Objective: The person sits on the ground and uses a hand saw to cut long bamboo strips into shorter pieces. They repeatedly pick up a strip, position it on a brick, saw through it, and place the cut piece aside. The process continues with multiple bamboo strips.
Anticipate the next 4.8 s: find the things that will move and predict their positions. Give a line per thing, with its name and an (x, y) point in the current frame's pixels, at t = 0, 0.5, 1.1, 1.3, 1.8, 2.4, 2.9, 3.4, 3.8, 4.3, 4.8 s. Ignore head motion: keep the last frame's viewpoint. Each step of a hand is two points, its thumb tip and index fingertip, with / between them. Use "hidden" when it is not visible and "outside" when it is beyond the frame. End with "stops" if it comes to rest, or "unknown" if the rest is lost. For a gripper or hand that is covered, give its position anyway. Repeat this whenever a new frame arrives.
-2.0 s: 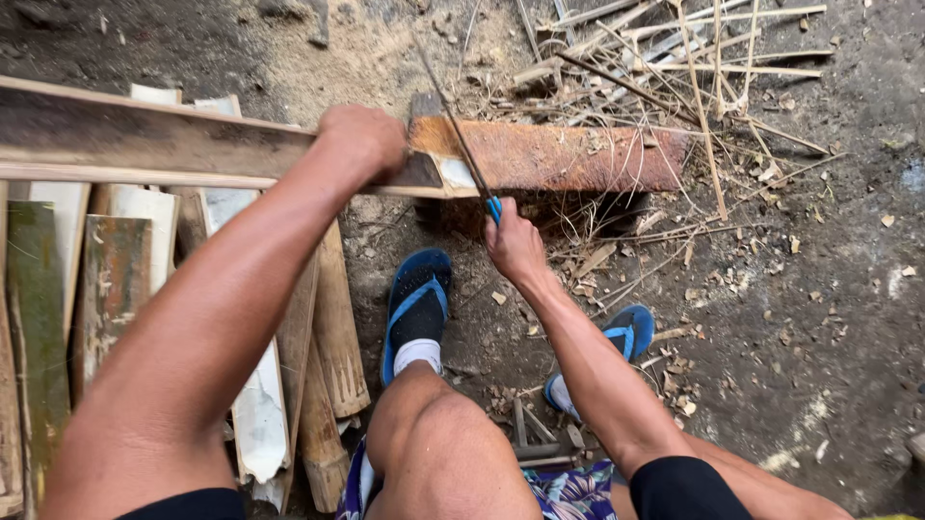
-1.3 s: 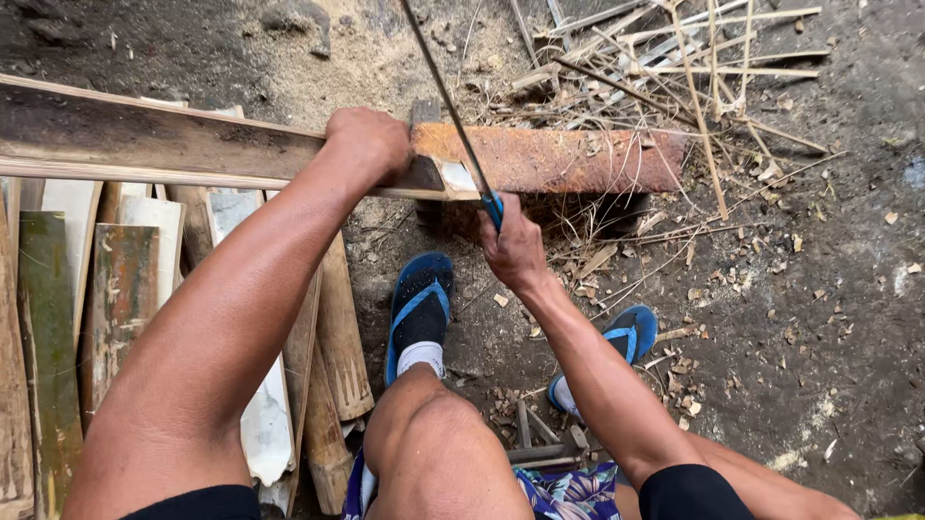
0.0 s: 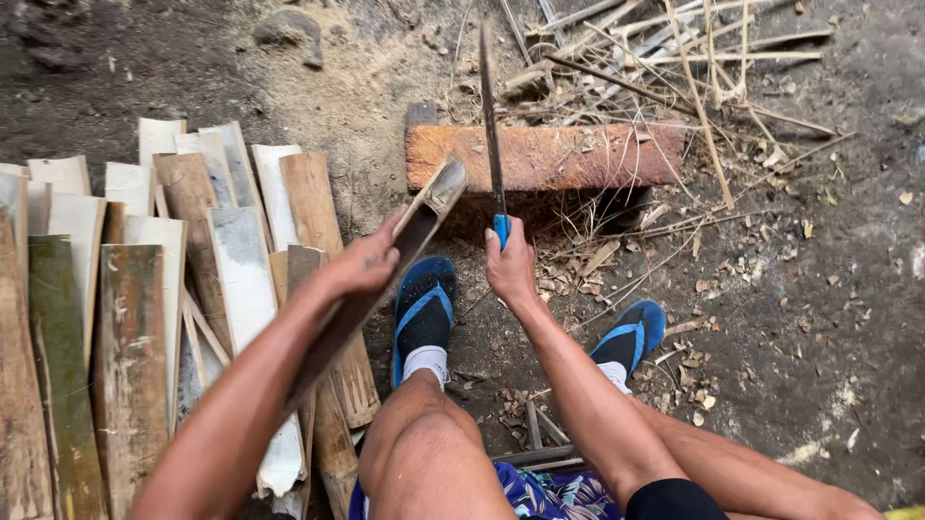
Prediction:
machete with blue handle: (493, 142) (489, 129) (501, 119) (497, 117) (492, 111) (468, 111) (454, 134) (454, 118) (428, 122) (438, 127) (440, 127)
brown split bamboo piece: (373, 282) (402, 284) (412, 284) (412, 284) (409, 282) (405, 272) (398, 268) (278, 221) (251, 201) (255, 206) (256, 212)
left hand: (392, 256)/(395, 207) (424, 285)/(427, 244) (435, 289)/(424, 229) (439, 290)/(425, 229) (427, 289)/(422, 221) (424, 289)/(422, 228) (418, 289)/(413, 218) (366, 213)/(387, 176) (339, 187)/(387, 169) (340, 184)/(391, 167) (335, 189)/(389, 170)
right hand: (491, 230)/(498, 225) (487, 231)/(493, 224) (486, 211)/(497, 202) (483, 212)/(496, 202) (484, 204)/(490, 201) (491, 206)/(504, 206) (495, 217)/(503, 212) (500, 204)/(514, 201) (508, 207)/(523, 200) (503, 201)/(516, 201) (498, 198)/(513, 197)

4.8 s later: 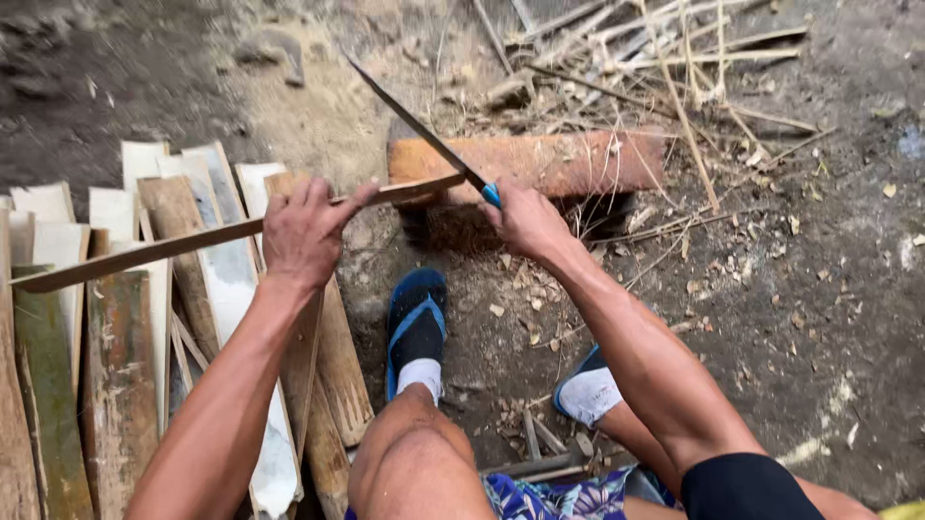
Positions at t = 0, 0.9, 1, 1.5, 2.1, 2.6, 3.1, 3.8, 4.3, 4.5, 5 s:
machete with blue handle: (422, 133) (492, 145) (490, 155) (437, 121) (485, 145) (501, 153) (509, 177) (500, 208) (465, 163) (482, 135) (508, 129)
brown split bamboo piece: (238, 231) (379, 275) (380, 275) (379, 283) (340, 295) (323, 302) (363, 279) (394, 108) (250, 95) (266, 103) (261, 104)
left hand: (318, 202)/(372, 180) (391, 282)/(394, 237) (393, 281)/(392, 246) (392, 282)/(395, 249) (398, 281)/(365, 214) (453, 224)/(455, 131) (425, 294)/(387, 206) (442, 173)/(383, 34) (415, 189)/(376, 115) (402, 181)/(370, 112) (394, 176)/(360, 110)
right hand: (484, 202)/(500, 200) (505, 244)/(516, 231) (500, 255)/(506, 245) (457, 224)/(469, 213) (496, 245)/(504, 239) (521, 240)/(529, 234) (527, 269)/(534, 264) (518, 290)/(528, 274) (497, 255)/(498, 246) (499, 235)/(507, 219) (506, 228)/(512, 219)

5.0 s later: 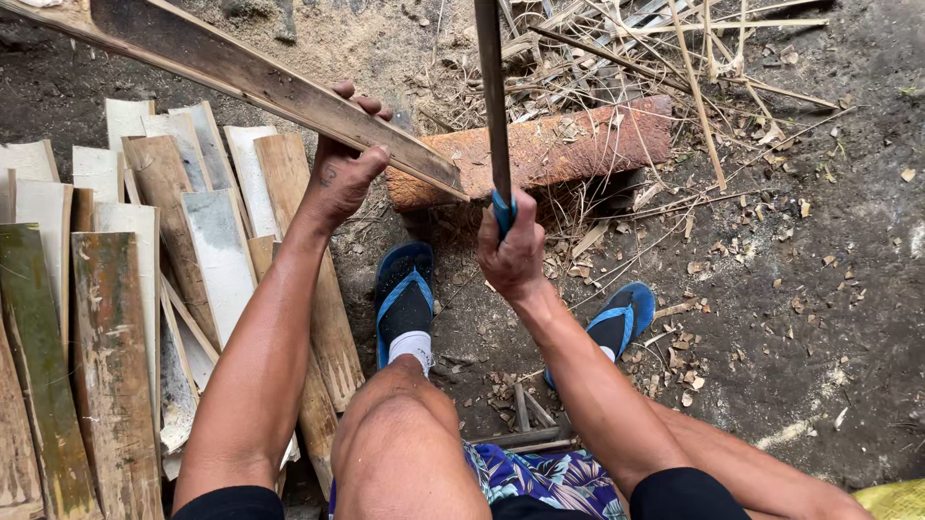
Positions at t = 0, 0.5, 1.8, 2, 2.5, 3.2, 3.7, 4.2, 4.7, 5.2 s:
machete with blue handle: (496, 108) (469, 115) (426, 123) (458, 98) (460, 146) (430, 123) (434, 121) (443, 89) (475, 144) (514, 114)
brown split bamboo piece: (246, 75) (243, 80) (325, 312) (325, 316) (205, 211) (220, 181) (216, 186) (264, 214) (312, 241) (401, 283)
left hand: (380, 154)/(347, 85) (382, 160)/(346, 95) (420, 220)/(372, 196) (416, 214)/(372, 190) (379, 199)/(328, 169) (332, 172)/(309, 165) (330, 173)/(321, 166) (330, 179)/(334, 173) (409, 236)/(387, 189) (414, 291)/(410, 235)
right hand: (491, 209)/(498, 201) (486, 212)/(490, 206) (457, 210)/(472, 205) (472, 205)/(479, 199) (487, 237)/(496, 229) (487, 218)/(496, 218) (479, 208)/(494, 209) (485, 200)/(494, 207) (493, 235)/(504, 231) (498, 230)/(504, 226)

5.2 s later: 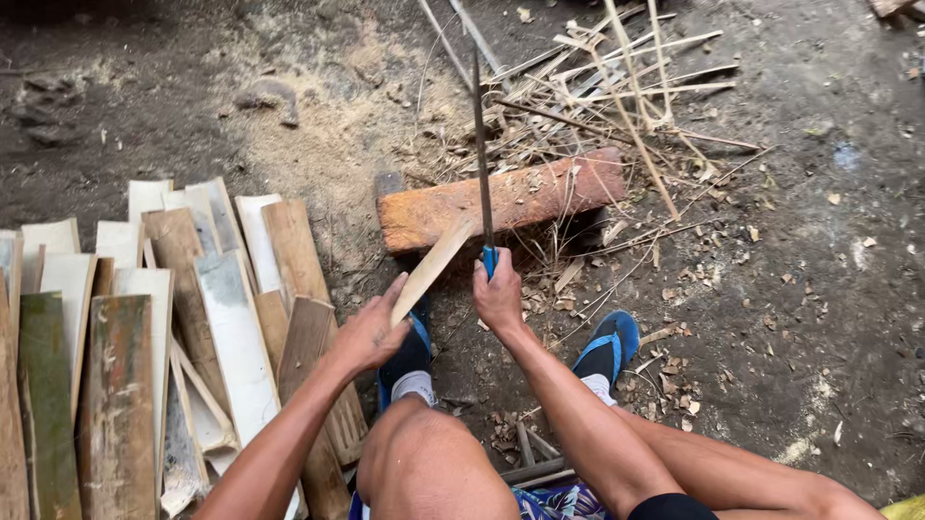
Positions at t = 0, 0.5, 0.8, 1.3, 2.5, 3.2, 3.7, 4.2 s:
machete with blue handle: (483, 162) (463, 157) (454, 159) (437, 151) (447, 199) (409, 169) (411, 152) (439, 189)
brown split bamboo piece: (393, 318) (393, 331) (387, 334) (381, 330) (327, 326) (355, 311) (357, 309) (364, 313)
left hand: (406, 324)/(399, 274) (405, 325)/(400, 272) (400, 333)/(396, 274) (394, 327)/(392, 264) (371, 332)/(364, 273) (358, 316)/(363, 277) (361, 316)/(364, 276) (387, 319)/(366, 269)
right hand: (480, 263)/(485, 259) (464, 251)/(471, 254) (461, 254)/(466, 254) (457, 246)/(463, 248) (470, 277)/(480, 280) (429, 253)/(437, 244) (432, 252)/(437, 248) (452, 274)/(461, 271)

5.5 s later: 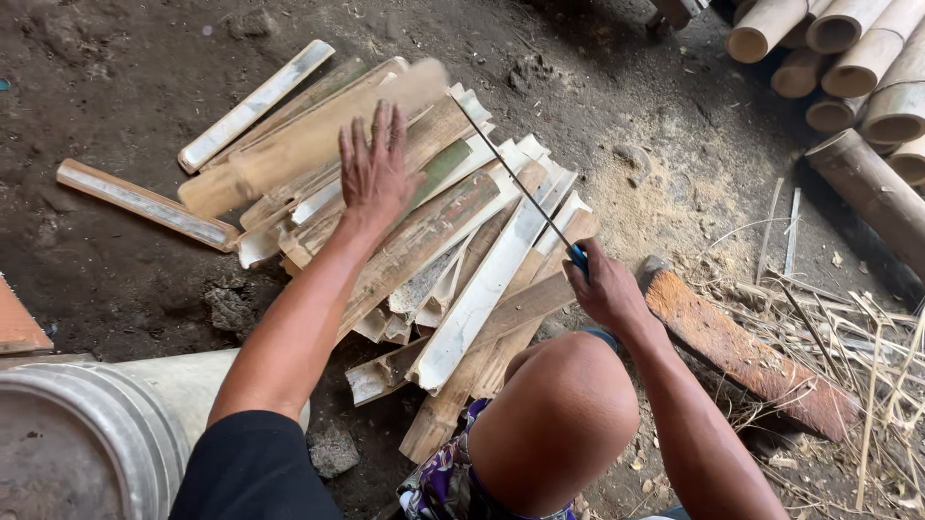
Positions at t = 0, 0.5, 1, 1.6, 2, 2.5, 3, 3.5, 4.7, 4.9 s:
machete with blue handle: (520, 185) (531, 212) (696, 234) outside outside outside outside outside (792, 321) (812, 378)
brown split bamboo piece: (311, 139) (279, 86) (279, 86) hidden hidden hidden hidden hidden hidden hidden
long white-faced bamboo slat: (494, 282) (493, 245) (605, 205) (900, 324) outside outside outside outside (837, 355) (851, 355)
left hand: (423, 178)/(393, 110) (480, 279)/(470, 238) (571, 218)/(582, 178) (846, 318)/outside (845, 427)/outside (863, 445)/outside (877, 436)/outside (881, 442)/outside (877, 249)/(792, 246) (861, 238)/(807, 223)
right hand: (568, 262)/(581, 250) (569, 282)/(582, 268) (670, 333)/(686, 328) (875, 445)/(891, 439) (923, 497)/outside outside outside outside (797, 402)/(804, 383) (795, 403)/(814, 390)

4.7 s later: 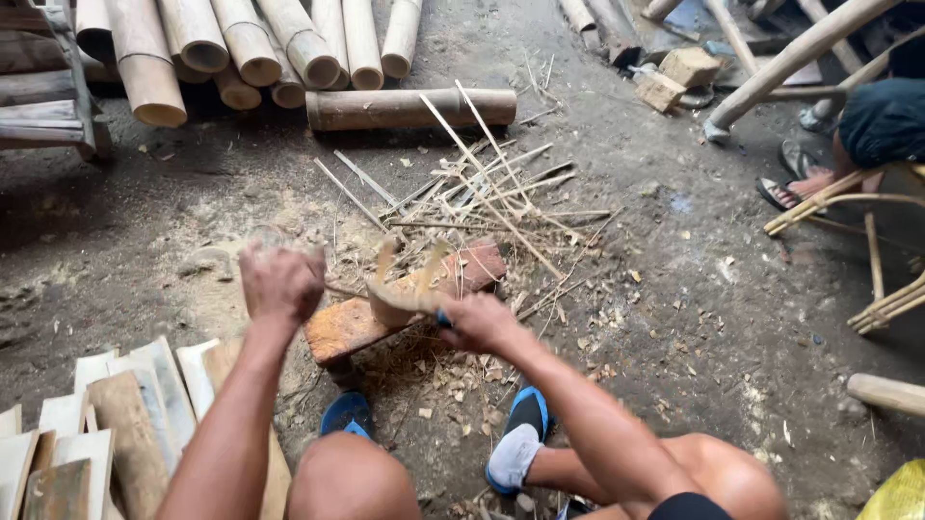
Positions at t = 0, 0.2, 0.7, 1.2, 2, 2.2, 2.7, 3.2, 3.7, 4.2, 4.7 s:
machete with blue handle: (379, 299) (434, 304) (372, 290) (383, 307) (402, 322) (353, 264) (378, 295) (393, 317) (401, 337) (457, 321) (343, 275)
long white-faced bamboo slat: (399, 300) (411, 284) (405, 283) (360, 269) (316, 262) (302, 258) (325, 260) (333, 266) (332, 264) (303, 295) (337, 325)
left hand: (325, 235)/(311, 274) (323, 232)/(308, 246) (316, 259)/(311, 209) (327, 215)/(344, 209) (273, 218)/(250, 179) (257, 212)/(225, 179) (284, 199)/(240, 163) (306, 205)/(267, 168) (303, 208)/(269, 173) (231, 248)/(230, 225) (329, 296)/(318, 278)
right hand: (444, 327)/(435, 311) (448, 326)/(444, 306) (426, 341)/(428, 334) (404, 364)/(412, 344) (416, 361)/(421, 358) (400, 328)/(401, 323) (407, 337)/(409, 338) (406, 349)/(419, 344) (415, 367)/(427, 359) (477, 382)/(487, 374) (416, 393)/(420, 376)

